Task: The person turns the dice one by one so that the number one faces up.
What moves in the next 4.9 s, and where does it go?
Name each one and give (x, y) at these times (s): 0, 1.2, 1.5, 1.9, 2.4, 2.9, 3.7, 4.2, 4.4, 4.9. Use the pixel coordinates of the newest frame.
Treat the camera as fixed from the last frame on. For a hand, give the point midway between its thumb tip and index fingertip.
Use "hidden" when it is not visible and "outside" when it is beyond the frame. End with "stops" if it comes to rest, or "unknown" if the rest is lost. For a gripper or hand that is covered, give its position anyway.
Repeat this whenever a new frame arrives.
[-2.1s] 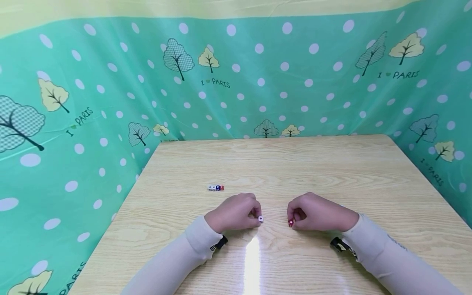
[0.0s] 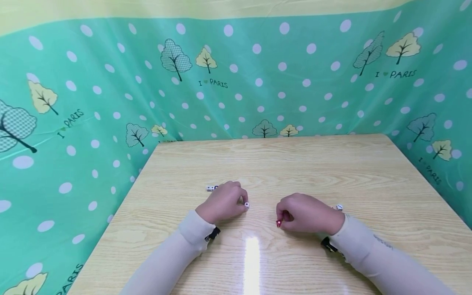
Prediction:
small white die: (246, 205) (231, 191) (228, 190) (226, 188) stops
small red die: (279, 223) (264, 224) stops
left hand: (243, 208) (228, 194) (224, 192) (222, 191) (220, 191) (220, 191) (229, 195) (243, 208) (249, 217) (256, 226)
right hand: (280, 226) (266, 227) (265, 228) (263, 228) (264, 227) (269, 226) (289, 219) (305, 212) (312, 210) (329, 210)

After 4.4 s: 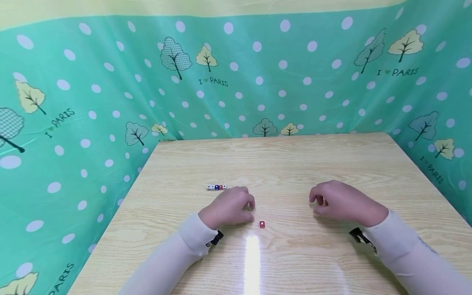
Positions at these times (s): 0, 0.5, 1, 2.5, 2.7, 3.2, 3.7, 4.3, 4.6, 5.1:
small white die: (332, 209) (332, 209) (332, 209) (321, 204) (318, 207) (306, 213) (297, 217) (297, 217) (294, 220) (294, 222)
left hand: (250, 216) (256, 225) (259, 230) (251, 222) stops
right hand: (312, 209) (330, 209) (333, 211) (319, 209) (317, 210) (306, 217) (296, 221) (295, 222) stops

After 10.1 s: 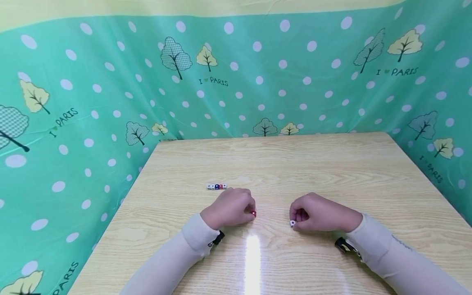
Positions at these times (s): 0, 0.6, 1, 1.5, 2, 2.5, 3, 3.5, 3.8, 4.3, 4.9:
small red die: (254, 214) (248, 207) (244, 203) (240, 198) (236, 193) (232, 189) (230, 187) stops
small white die: (292, 223) (289, 222) (285, 224) (282, 224) (279, 223) (276, 222) (273, 223) (272, 223) stops
left hand: (251, 218) (245, 211) (241, 207) (238, 202) (233, 197) (230, 193) (227, 191) (227, 189) stops
right hand: (294, 227) (289, 227) (284, 229) (282, 228) (279, 226) (275, 226) (273, 226) (271, 227) stops

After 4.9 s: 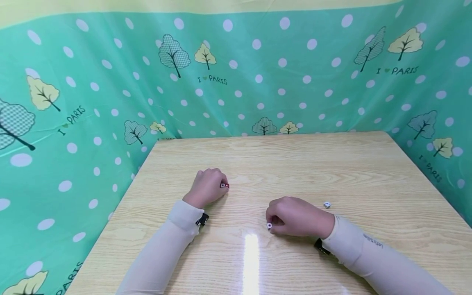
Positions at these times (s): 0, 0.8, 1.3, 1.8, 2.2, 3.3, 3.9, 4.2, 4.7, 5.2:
small white die: (269, 226) (268, 227) (268, 227) (269, 227) (260, 219) stops
small white die: (327, 205) hidden hidden hidden (325, 204) (315, 204) (314, 203) (307, 208) (301, 217) (300, 218)
left hand: (223, 188) (240, 201) (259, 226) (265, 230) (258, 223) (253, 221) stops
right hand: (269, 230) (280, 223) (302, 205) (322, 203) (327, 207) (316, 206) (315, 206) (309, 211) (302, 220) (300, 221)

